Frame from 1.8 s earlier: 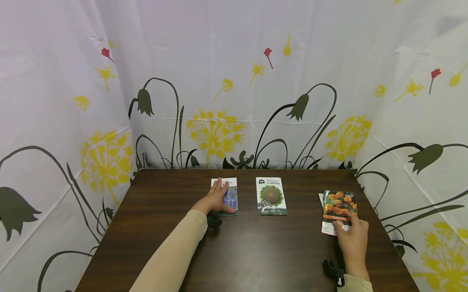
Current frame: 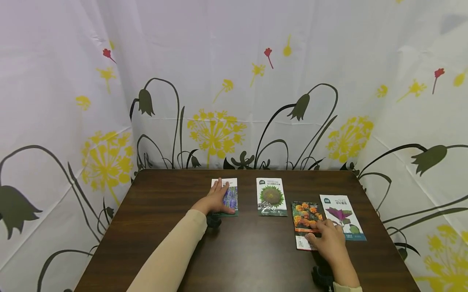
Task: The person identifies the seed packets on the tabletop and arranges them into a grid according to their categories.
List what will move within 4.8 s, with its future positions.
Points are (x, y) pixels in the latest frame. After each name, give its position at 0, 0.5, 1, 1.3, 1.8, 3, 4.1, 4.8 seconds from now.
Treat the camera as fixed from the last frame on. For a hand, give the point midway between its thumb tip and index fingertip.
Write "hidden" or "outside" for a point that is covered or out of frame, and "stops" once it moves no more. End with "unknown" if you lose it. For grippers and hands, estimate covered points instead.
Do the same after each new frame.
orange marigold seed packet: (308, 225) (307, 232) (307, 238) (305, 242) (297, 247) (264, 249) (231, 252) (222, 251)
right hand: (299, 231) (295, 227) (292, 234) (289, 238) (281, 243) (256, 250) (229, 256) (219, 258)

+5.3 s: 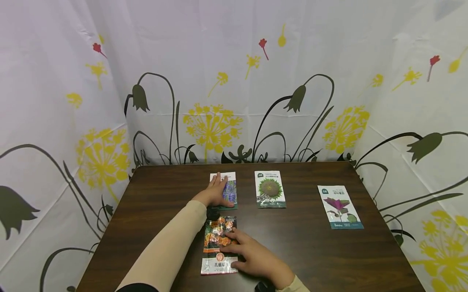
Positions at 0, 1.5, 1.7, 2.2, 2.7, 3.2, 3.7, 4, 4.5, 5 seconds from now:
purple basil seed packet: (340, 206) (340, 206) (340, 206) (340, 206) (340, 206) (340, 206) (339, 207) (339, 207) (337, 209) (325, 219)
right hand: (217, 255) (241, 237) (255, 230) (290, 223) (315, 210) (316, 208) (320, 200) (319, 206) (316, 209) (304, 218)

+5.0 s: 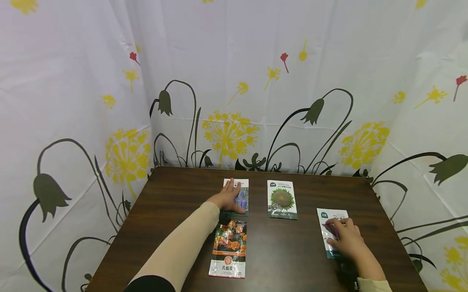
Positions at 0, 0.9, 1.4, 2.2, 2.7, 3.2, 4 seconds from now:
purple basil seed packet: (337, 233) (329, 239) (328, 239) (324, 241) (323, 243) (320, 246) hidden
right hand: (315, 231) (306, 236) (305, 236) (301, 237) (300, 238) (297, 241) unknown

